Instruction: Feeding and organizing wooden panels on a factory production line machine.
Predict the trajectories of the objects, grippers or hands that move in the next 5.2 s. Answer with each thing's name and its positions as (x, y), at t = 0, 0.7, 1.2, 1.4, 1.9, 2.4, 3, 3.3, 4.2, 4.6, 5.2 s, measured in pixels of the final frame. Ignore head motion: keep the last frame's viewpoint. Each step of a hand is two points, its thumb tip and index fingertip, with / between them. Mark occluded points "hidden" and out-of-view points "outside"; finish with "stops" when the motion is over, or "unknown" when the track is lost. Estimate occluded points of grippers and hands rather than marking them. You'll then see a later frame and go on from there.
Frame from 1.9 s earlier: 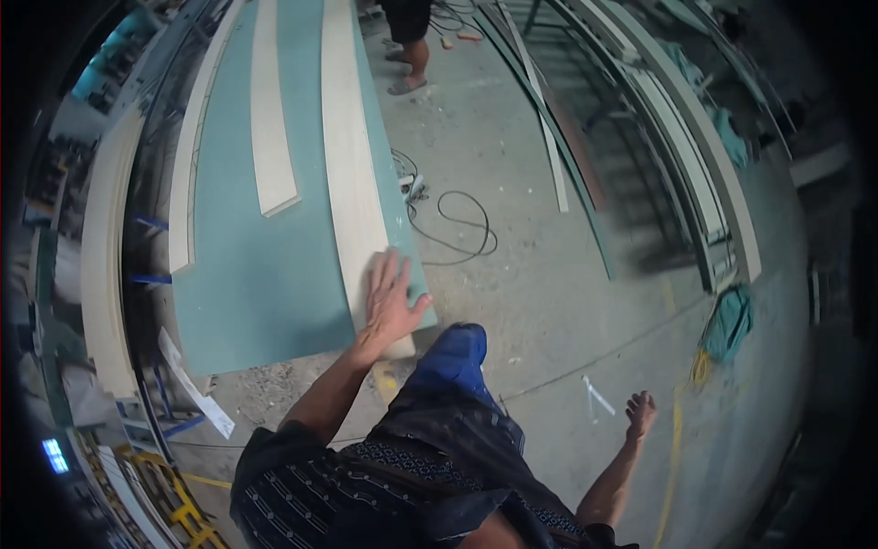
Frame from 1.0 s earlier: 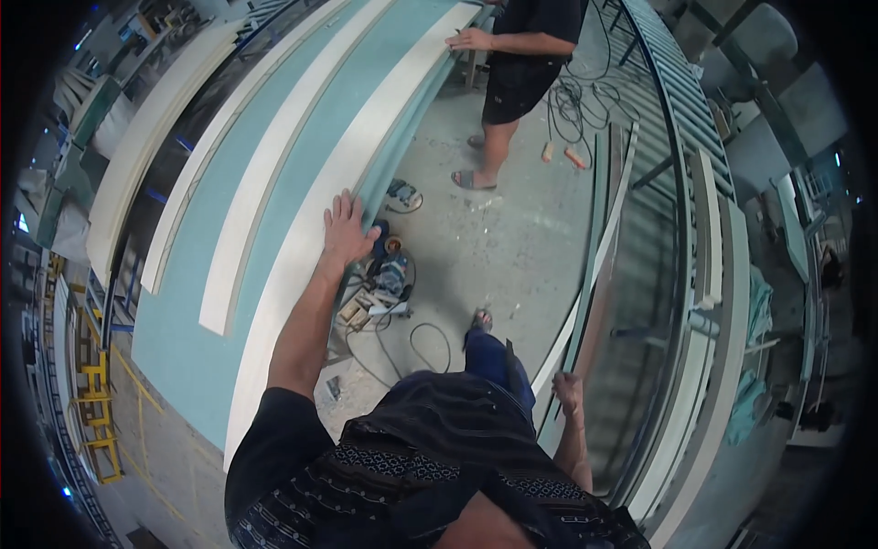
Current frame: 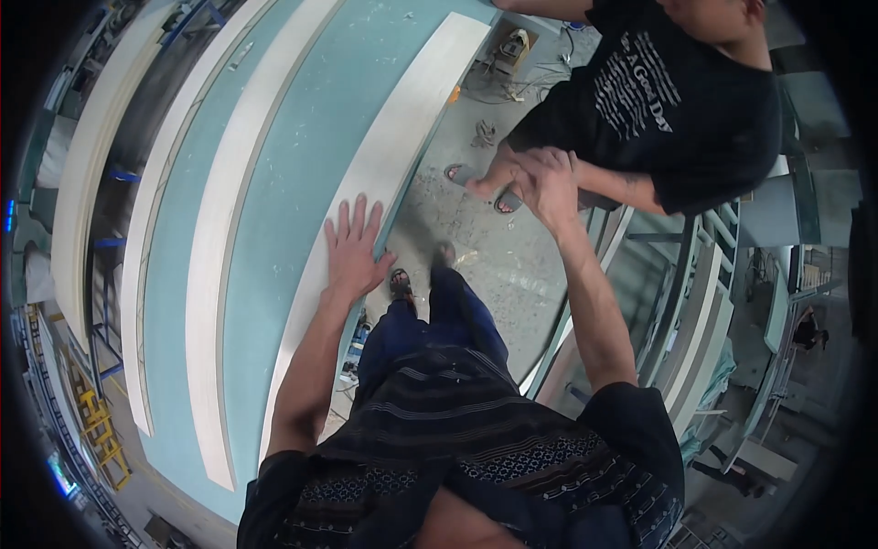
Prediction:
small metal scraper blade: hidden (468, 132) (436, 140) (435, 146) (436, 143) (422, 168) (409, 189) (421, 169) (400, 209) (390, 224) (369, 261)
left hand: (389, 255)/(378, 202) (430, 201)/(422, 151) (349, 268)/(314, 238) (352, 261)/(316, 235) (354, 258)/(317, 235) (352, 259)/(317, 235) (352, 255)/(316, 233) (350, 259)/(317, 236) (286, 340)/(267, 326) (284, 337)/(266, 324) (284, 333)/(266, 320)
right hand: (519, 173)/(520, 158) (471, 137)/(467, 144) (441, 143)/(441, 149) (439, 147)/(439, 155) (439, 149)/(438, 155) (427, 172)/(427, 180) (418, 190)/(418, 194) (426, 174)/(425, 181) (406, 210)/(408, 219) (397, 226)/(399, 234) (377, 256)/(385, 266)

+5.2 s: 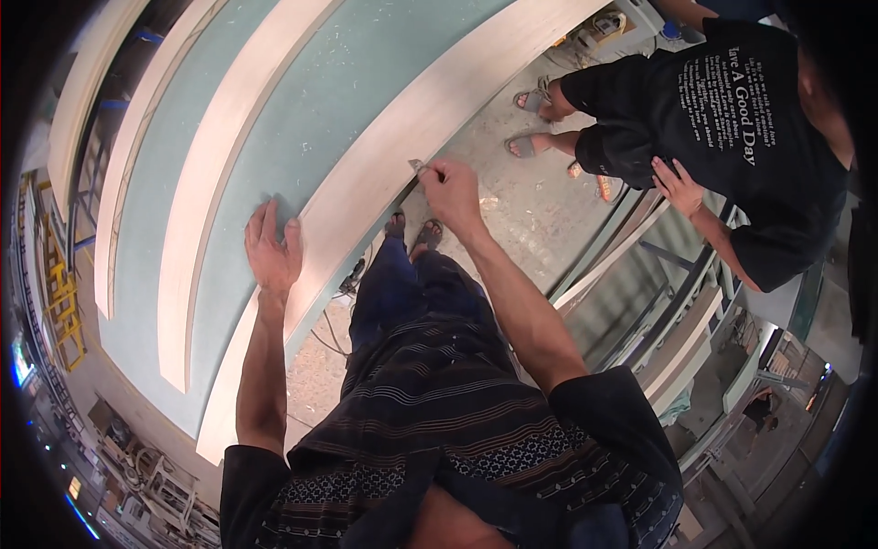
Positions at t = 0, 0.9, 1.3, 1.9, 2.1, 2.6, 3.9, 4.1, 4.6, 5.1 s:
small metal scraper blade: (416, 166) (436, 147) (390, 200) (396, 202) (375, 221) (316, 294) (316, 303) (314, 302) (304, 314) (263, 376)
left hand: (291, 221)/(274, 201) (298, 213)/(281, 196) (287, 243)/(272, 221) (223, 355)/(214, 339) (222, 354)/(213, 340) (223, 352)/(213, 337) (202, 409)/(196, 397) stops
right hand: (426, 164)/(431, 178) (439, 157)/(436, 165) (393, 207)/(394, 217) (391, 213)/(389, 220) (378, 228)/(377, 234) (321, 303)/(325, 307) (316, 309)/(318, 311) (316, 307)/(317, 310) (308, 316)/(308, 324) (268, 382)/(273, 385)

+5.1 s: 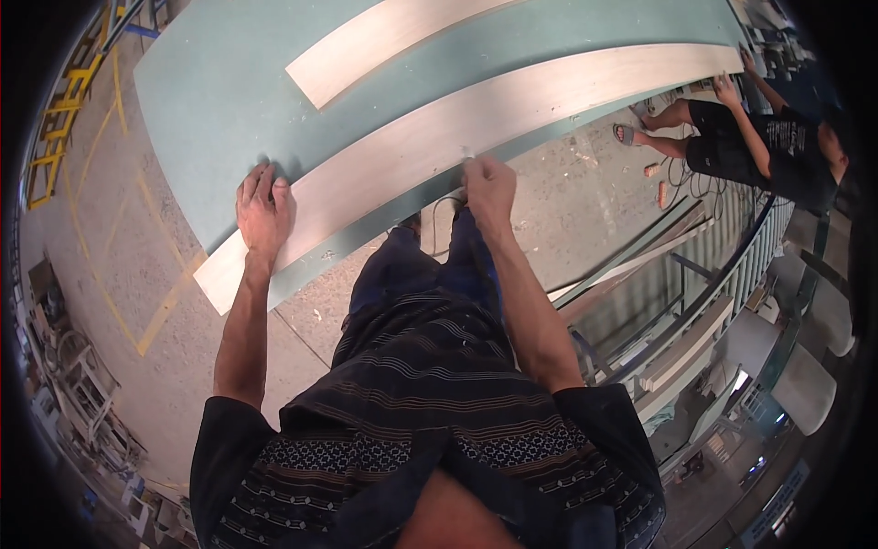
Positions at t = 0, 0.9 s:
left hand: (281, 179)/(271, 165) (262, 193)/(256, 177)

